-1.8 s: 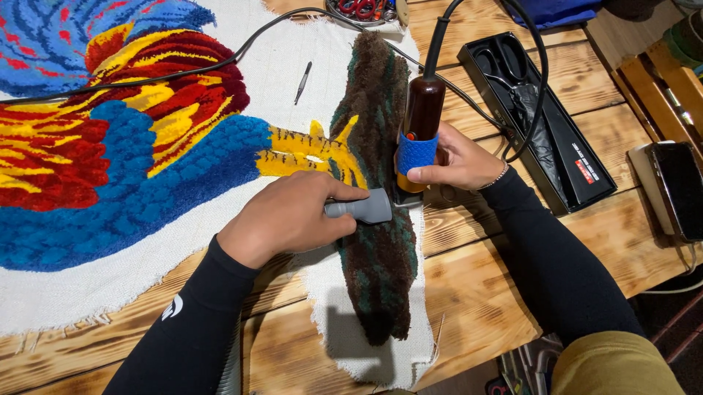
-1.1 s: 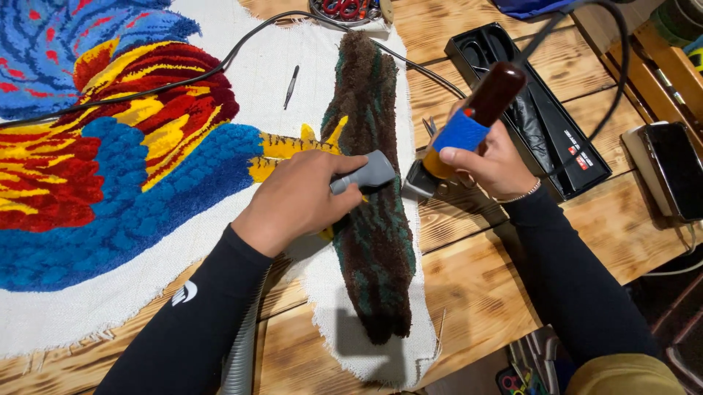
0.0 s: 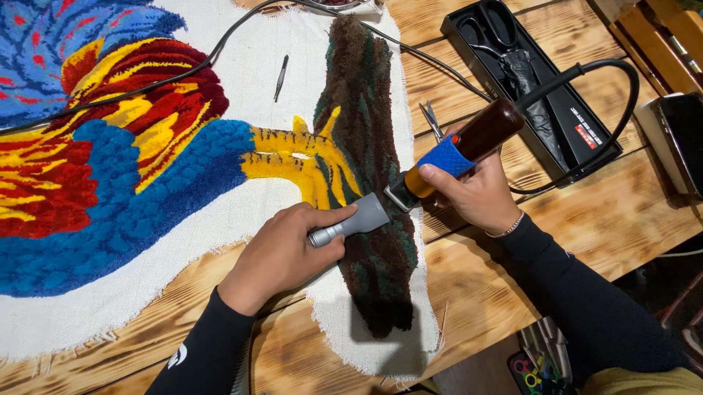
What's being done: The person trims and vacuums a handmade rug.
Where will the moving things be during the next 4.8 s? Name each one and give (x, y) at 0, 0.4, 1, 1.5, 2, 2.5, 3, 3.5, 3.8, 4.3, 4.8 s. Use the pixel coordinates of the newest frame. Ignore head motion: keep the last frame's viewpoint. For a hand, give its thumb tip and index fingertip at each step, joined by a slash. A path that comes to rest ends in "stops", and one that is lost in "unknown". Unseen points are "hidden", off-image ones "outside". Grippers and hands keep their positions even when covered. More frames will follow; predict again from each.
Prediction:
electric trimmer with blue grip: (456, 153) (450, 156) (442, 149) (448, 150) (447, 147) (447, 151) (446, 149) (443, 149) (460, 142) (449, 149) (446, 151)
right hand: (424, 171)/(443, 143) (417, 175)/(438, 143) (416, 164)/(428, 137) (417, 172)/(434, 139) (422, 163)/(435, 140) (420, 173)/(436, 141) (422, 164)/(435, 141) (424, 156)/(429, 142) (437, 152)/(451, 136) (423, 168)/(434, 147) (426, 158)/(432, 142)

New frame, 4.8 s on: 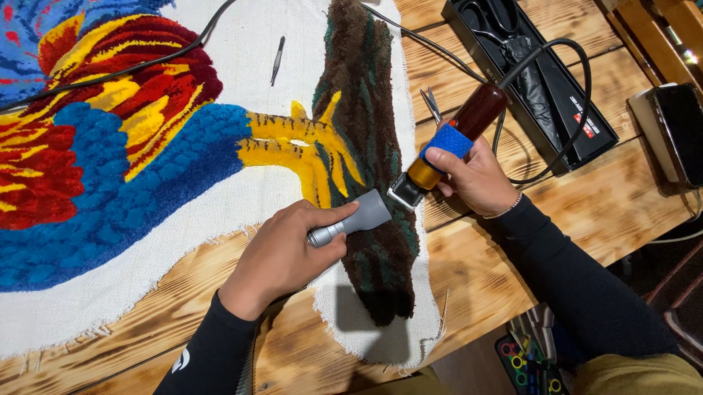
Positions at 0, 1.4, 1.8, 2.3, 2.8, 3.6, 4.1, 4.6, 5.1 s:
electric trimmer with blue grip: (451, 143) (462, 152) (461, 153) (463, 151) (456, 153) (491, 135) (469, 144) (462, 141) (469, 140)
gray vacuum nozzle with hose: (355, 217) (351, 220) (350, 220) (350, 221) (342, 222) (357, 190) (349, 186) stops
left hand: (344, 242)/(354, 208) (336, 247)/(350, 211) (336, 247)/(351, 211) (336, 248)/(349, 212) (328, 250)/(343, 215) (347, 215)/(356, 181) (337, 209)/(349, 176) (337, 208)/(346, 176) (335, 207)/(343, 175)
right hand: (431, 150)/(437, 133) (439, 158)/(452, 146) (438, 159)/(449, 148) (439, 160)/(451, 145) (430, 161)/(448, 141) (478, 130)/(475, 143) (433, 157)/(449, 144) (426, 157)/(437, 148) (432, 153)/(443, 149)

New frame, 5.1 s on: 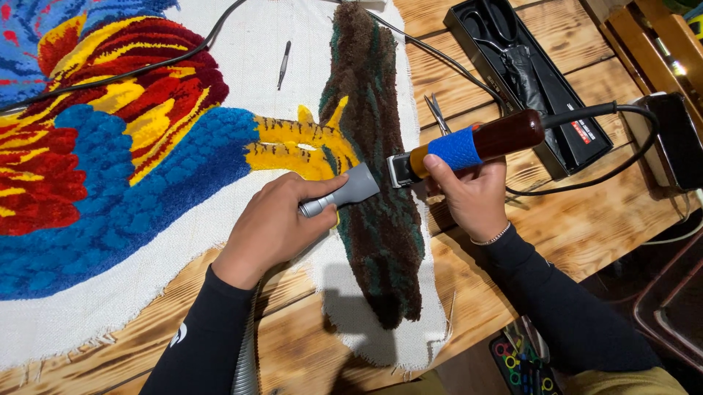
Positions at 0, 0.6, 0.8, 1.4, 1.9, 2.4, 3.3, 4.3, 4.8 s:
electric trimmer with blue grip: (466, 147) (460, 148) (460, 151) (485, 180) (483, 199) (494, 214) (475, 223) stops
gray vacuum nozzle with hose: (345, 190) (342, 190) (341, 190) (342, 192) (342, 192) (350, 205) (340, 206) (328, 205) (329, 202)
left hand: (336, 212)/(343, 180) (334, 213)/(341, 179) (333, 213)/(342, 179) (333, 215)/(343, 181) (333, 218)/(345, 181) (335, 230)/(352, 196) (326, 231)/(342, 196) (314, 230)/(330, 196) (314, 228)/(329, 193)
right hand: (429, 159)/(439, 155) (426, 157)/(432, 159) (426, 158)/(433, 159) (454, 176)/(485, 159) (453, 191)/(465, 191) (469, 214)/(473, 213) (446, 222)/(457, 211) (439, 222)/(465, 205) (443, 223)/(470, 209)

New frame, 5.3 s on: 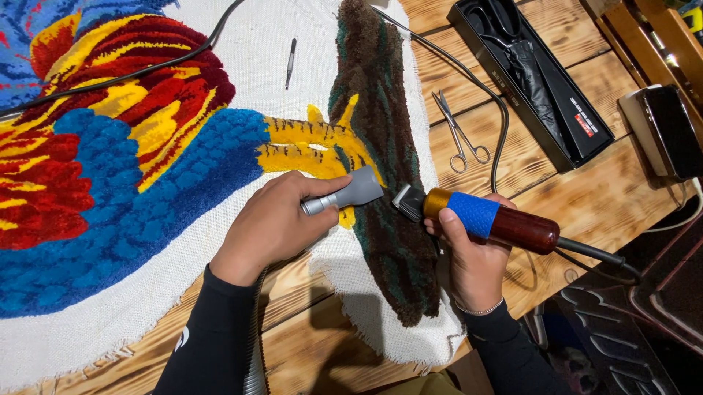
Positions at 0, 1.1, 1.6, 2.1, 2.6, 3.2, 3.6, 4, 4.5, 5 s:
electric trimmer with blue grip: (477, 217) (475, 216) (481, 219) (467, 219) (460, 220) (463, 222) (457, 215) (454, 206) (458, 213) (457, 207)
gray vacuum nozzle with hose: (347, 192) (362, 169) (363, 159) (360, 159) (357, 156) (358, 148) (358, 147) (358, 147) (358, 139) (360, 139)
left hand: (336, 216)/(347, 182) (337, 175)/(360, 159) (340, 163)/(362, 147) (338, 162)/(358, 147) (335, 158)/(355, 144) (334, 153)/(357, 137) (334, 153)/(357, 137) (333, 152)/(357, 137) (333, 145)/(354, 127) (333, 145)/(355, 127)
right hand: (447, 213)/(475, 203) (447, 211)/(481, 197) (451, 213)/(489, 200) (434, 212)/(477, 201) (426, 211)/(469, 200) (427, 215)/(458, 195) (420, 208)/(451, 188) (419, 203)/(450, 178) (426, 209)/(450, 185) (425, 201)/(452, 177)

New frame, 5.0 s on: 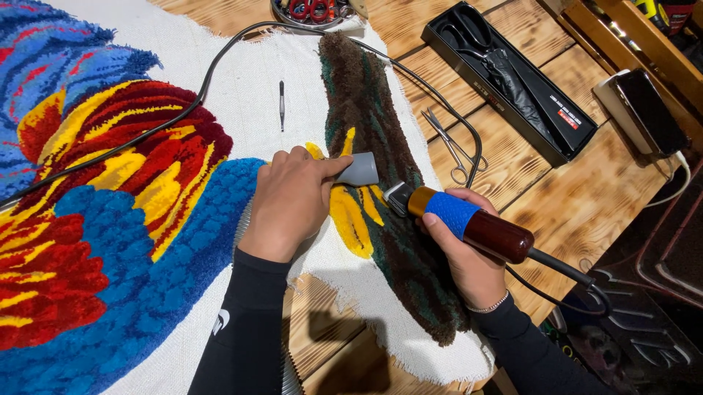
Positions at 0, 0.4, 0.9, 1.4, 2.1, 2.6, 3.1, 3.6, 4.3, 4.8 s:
electric trimmer with blue grip: (459, 219) (465, 218) (460, 211) (458, 210) (457, 208) (453, 203) (454, 192) (512, 170) (528, 130) (462, 61)
gray vacuum nozzle with hose: (354, 170) (353, 170) (353, 170) (353, 172) (353, 171) (353, 170) (354, 170) (385, 136) (388, 169) (365, 149)
left hand: (329, 181)/(346, 159) (328, 180)/(346, 159) (329, 181)/(347, 160) (329, 182)/(349, 161) (327, 181)/(347, 159) (325, 181)/(345, 158) (326, 180)/(347, 157) (371, 158)/(376, 128) (385, 192)/(376, 173) (360, 172)/(354, 143)
right hand: (428, 219)/(448, 191) (438, 219)/(454, 194) (435, 209)/(448, 184) (433, 207)/(446, 184) (430, 208)/(445, 184) (428, 202)/(443, 177) (430, 192)/(441, 168) (493, 170)/(496, 162) (509, 130)/(509, 128) (449, 68)/(451, 75)

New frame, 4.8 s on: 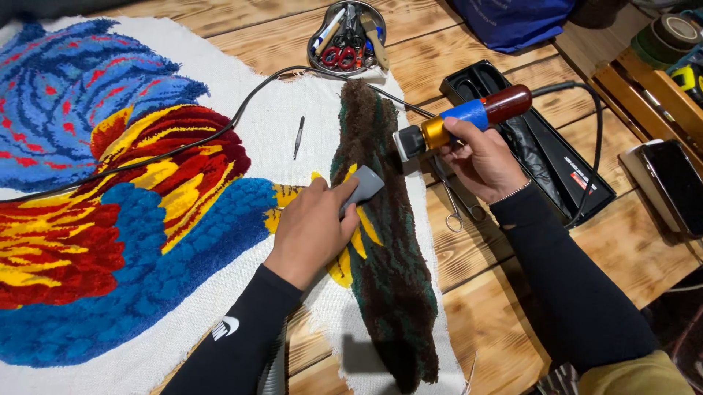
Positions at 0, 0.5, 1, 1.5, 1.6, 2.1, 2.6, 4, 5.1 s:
electric trimmer with blue grip: (466, 118) (418, 91) (407, 87) (398, 91) (397, 92) (397, 90) (393, 99) (398, 104) (401, 97)
right hand: (451, 123)/(456, 129) (400, 108)/(410, 89) (393, 108)/(400, 81) (388, 115)/(389, 84) (389, 117)/(388, 85) (387, 111)/(387, 81) (388, 121)/(390, 92) (393, 124)/(393, 100) (394, 118)/(394, 95)

